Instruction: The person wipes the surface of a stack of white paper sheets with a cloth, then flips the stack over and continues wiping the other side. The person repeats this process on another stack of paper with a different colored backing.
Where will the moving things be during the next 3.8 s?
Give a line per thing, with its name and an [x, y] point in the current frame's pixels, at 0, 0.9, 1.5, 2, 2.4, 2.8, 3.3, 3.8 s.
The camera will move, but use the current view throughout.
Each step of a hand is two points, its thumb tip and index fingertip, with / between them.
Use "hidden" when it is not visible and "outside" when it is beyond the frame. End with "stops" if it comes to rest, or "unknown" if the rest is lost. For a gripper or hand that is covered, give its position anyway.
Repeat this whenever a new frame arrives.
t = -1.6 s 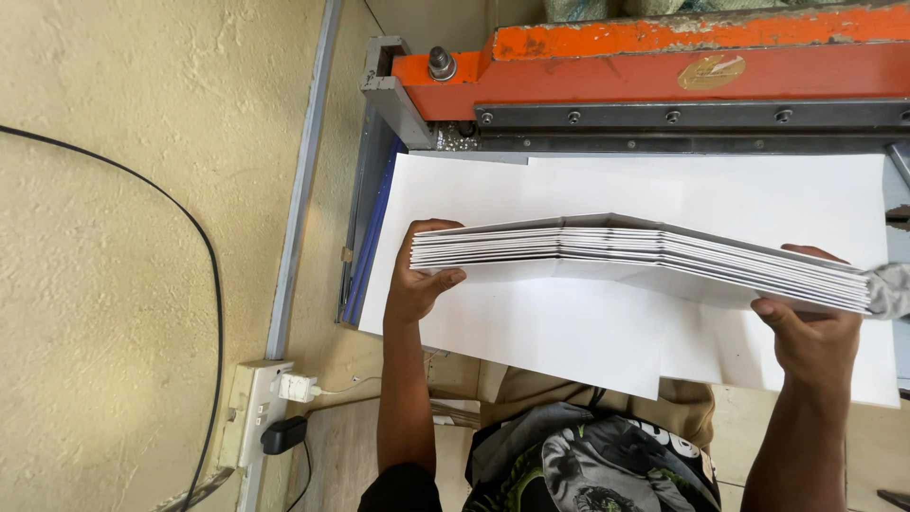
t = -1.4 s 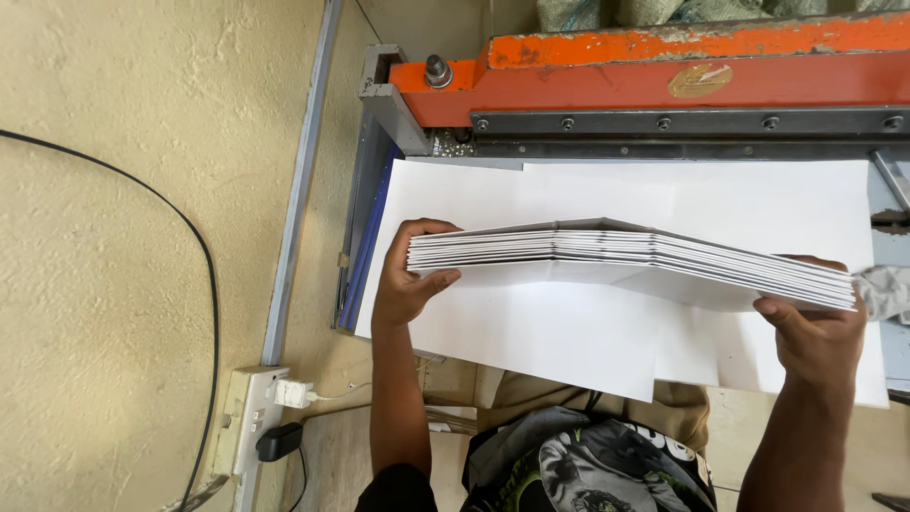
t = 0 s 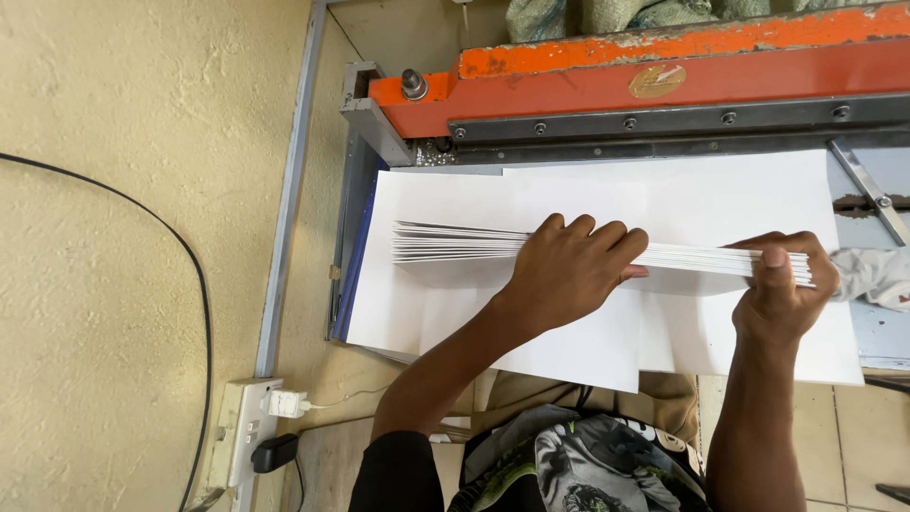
stack of white covers: [604, 259] [612, 255] [581, 261] stops
left hand: [647, 266]/[619, 246] [434, 266]/[439, 246] [466, 234]/[447, 220] [495, 222]/[461, 191] [541, 197]/[520, 191] [537, 200]/[518, 201] [566, 218]/[539, 198] [595, 221]/[584, 196]
right hand: [774, 244]/[754, 256] [731, 281]/[751, 291] [699, 244]/[721, 258] [724, 171]/[709, 195] [681, 163]/[692, 195] [670, 203]/[683, 200] [668, 199]/[683, 199] [591, 344]/[608, 272]

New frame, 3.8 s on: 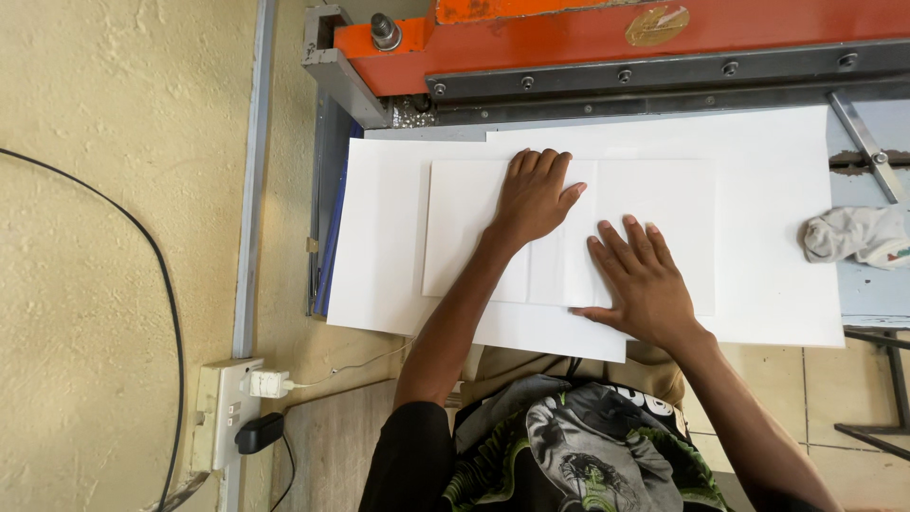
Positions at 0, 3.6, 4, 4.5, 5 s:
white cover with brown cardboard panels: hidden [674, 231] [567, 235] stops
left hand: [580, 187]/[568, 160] [453, 265]/[454, 249] [420, 232]/[415, 231] [430, 220]/[426, 217] [449, 165]/[442, 144]
right hand: [574, 315]/[592, 241] outside [722, 239]/[721, 224] [729, 158]/[720, 146] [695, 172]/[701, 155]

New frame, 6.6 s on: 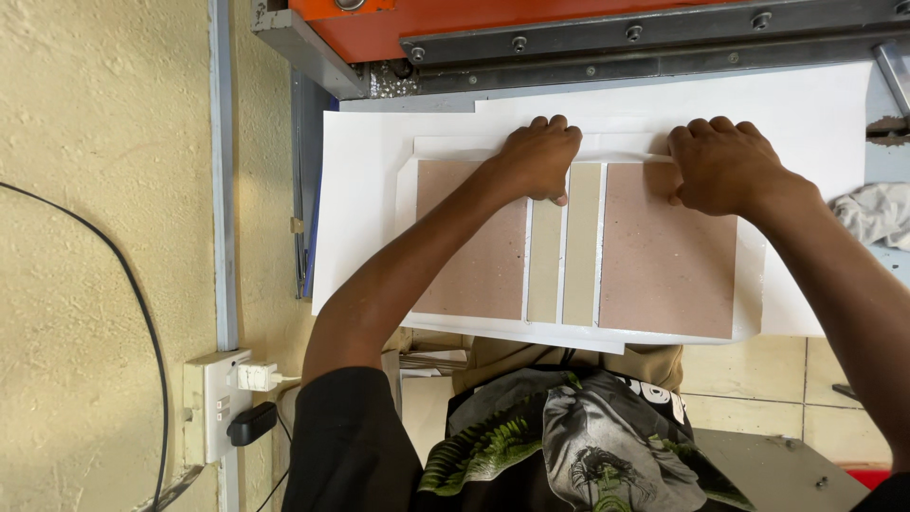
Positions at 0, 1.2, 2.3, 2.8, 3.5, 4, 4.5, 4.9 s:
grey-white cloth: [873, 215] [873, 215] [778, 124] [694, 138] [650, 141] [608, 145] [569, 118] [645, 143]
left hand: [559, 206]/[562, 161] [638, 199]/[645, 158] [620, 189]/[634, 177] [624, 196]/[634, 191] [612, 206]/[590, 167] [601, 212]/[571, 163] [548, 195]/[531, 165] [543, 199]/[529, 171]
right hand: [674, 197]/[683, 159] [651, 213]/[688, 154] [756, 189]/[752, 187] [675, 173]/[660, 163] [630, 169]/[622, 167] [593, 170]/[581, 164] [566, 181]/[545, 175] [631, 182]/[619, 180]

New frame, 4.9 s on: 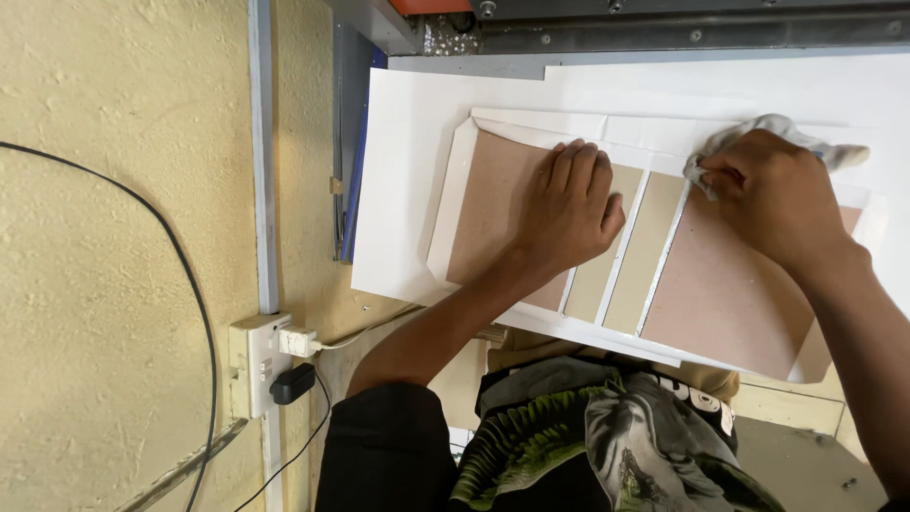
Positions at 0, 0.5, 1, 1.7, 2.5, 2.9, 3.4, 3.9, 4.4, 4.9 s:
grey-white cloth: [761, 139] [650, 101] [681, 108] [687, 103] [674, 112] [638, 121] [682, 173] [682, 112] [666, 104] [723, 105]
left hand: [616, 192]/[605, 159] [590, 186]/[562, 136] [545, 175]/[514, 139] [518, 177]/[527, 126] [499, 177]/[508, 175] [512, 179]/[520, 147] [561, 172]/[583, 137] [548, 168]/[568, 160] [539, 182]/[552, 188] [527, 189]/[540, 200]
right hand: [723, 175]/[708, 172] [600, 140]/[601, 140] [610, 140]/[605, 152] [641, 158]/[631, 164] [636, 152]/[630, 172] [601, 134]/[601, 138] [684, 174]/[680, 174] [622, 152]/[605, 143] [588, 149]/[589, 153] [675, 168]/[668, 162]

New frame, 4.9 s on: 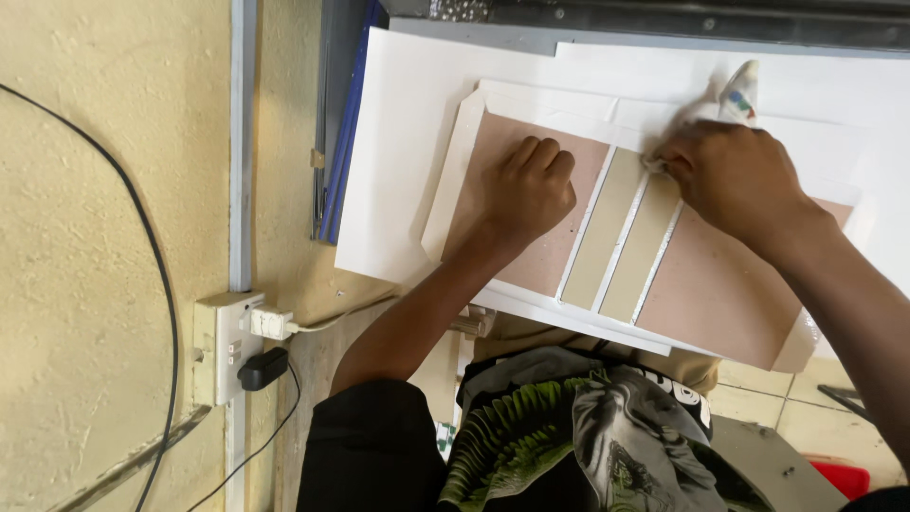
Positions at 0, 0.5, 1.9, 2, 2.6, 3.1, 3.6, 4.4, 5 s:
white cover with brown cardboard panels: [623, 235] [636, 250] [674, 237] [689, 244] [638, 230] [619, 230] [621, 239] [608, 210] [603, 208]
grey-white cloth: [722, 108] outside outside stops
left hand: [534, 175]/[548, 187] [543, 296]/[554, 278] [460, 199]/[433, 148] [453, 186]/[420, 127] outside [742, 146]/[785, 136] [745, 182]/[767, 149] [533, 113]/[533, 75] [474, 109]/[470, 83]
right hand: [676, 165]/[668, 159] outside [878, 195]/[848, 182] [880, 224]/[854, 206] [732, 277]/[720, 286] [587, 349]/[563, 347] [769, 203]/[783, 151] [752, 223]/[783, 159] [742, 197]/[774, 143]

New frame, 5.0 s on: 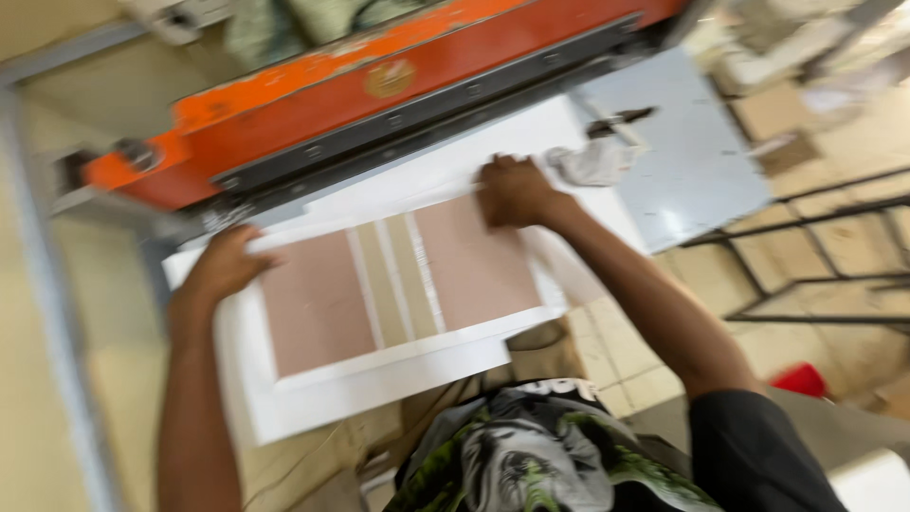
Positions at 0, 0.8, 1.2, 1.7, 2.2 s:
grey-white cloth: [593, 162] [593, 162] [593, 162] [595, 163] [616, 197]
left hand: [273, 260]/[264, 245] [461, 225]/[455, 204] [467, 227]/[472, 201] [464, 225]/[465, 205] [464, 227]/[466, 206]
right hand: [484, 227]/[480, 188] [507, 225]/[498, 204] [498, 228]/[494, 200] [606, 193]/[617, 162] [646, 184]/[649, 185]

